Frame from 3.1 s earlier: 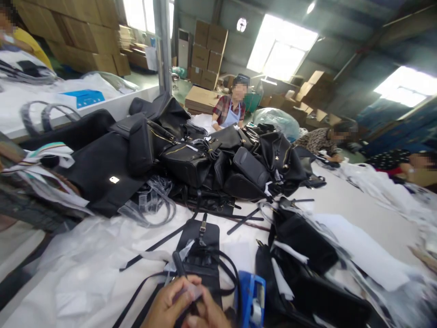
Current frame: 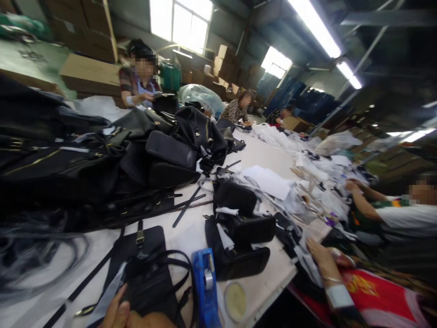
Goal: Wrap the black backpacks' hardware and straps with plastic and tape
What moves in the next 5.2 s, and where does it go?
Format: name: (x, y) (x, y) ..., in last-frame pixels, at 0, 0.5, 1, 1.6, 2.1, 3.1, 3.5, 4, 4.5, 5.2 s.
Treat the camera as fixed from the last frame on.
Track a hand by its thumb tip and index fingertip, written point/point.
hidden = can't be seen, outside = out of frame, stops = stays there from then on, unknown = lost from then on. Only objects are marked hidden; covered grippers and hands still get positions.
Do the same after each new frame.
black backpack with gold zipper: hidden outside outside outside (139, 307) (128, 325) outside outside stops
clear plastic strap sleeve: hidden (119, 279) (118, 283) (92, 296) stops

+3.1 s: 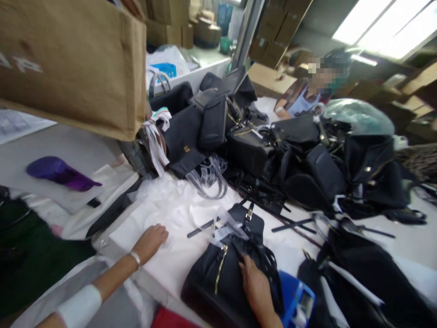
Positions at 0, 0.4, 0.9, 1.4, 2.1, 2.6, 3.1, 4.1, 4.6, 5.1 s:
black backpack with gold zipper: (229, 272) (231, 275) (231, 281) (231, 281) (231, 281) (231, 281) (227, 280) (237, 282) (238, 277) (238, 277)
clear plastic strap sleeve: hidden hidden (189, 253) (189, 259) (183, 261) (201, 267) (199, 263) (218, 276) (216, 283) (219, 281)
left hand: (162, 247)/(165, 250) (159, 246)/(168, 242) (183, 244)/(182, 251) (173, 238)/(176, 244) (164, 255)/(175, 251) (202, 271)/(195, 269) (207, 260)/(201, 264) (224, 279)/(220, 281) (224, 285)/(219, 290) (224, 284)/(221, 292)
right hand: (245, 275)/(242, 266) (238, 273)/(239, 261) (193, 268)/(200, 243) (200, 270)/(204, 272) (192, 270)/(191, 271) (205, 261)/(204, 273) (233, 248)/(230, 251) (238, 270)/(238, 277) (230, 280)/(227, 276) (233, 276)/(229, 281)

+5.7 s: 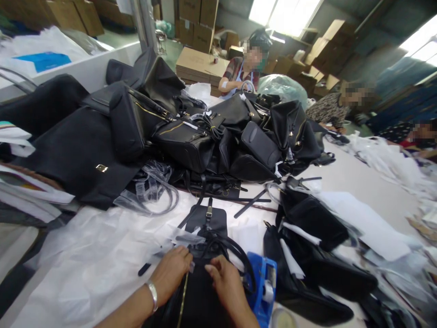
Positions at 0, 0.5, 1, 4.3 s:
black backpack with gold zipper: (198, 282) (197, 278) (199, 304) outside
clear plastic strap sleeve: (189, 264) (198, 231) outside outside
left hand: (189, 264)/(193, 266) (195, 243)/(196, 245) outside outside
right hand: (207, 264)/(210, 269) (214, 253)/(211, 250) (192, 302)/(193, 299) outside

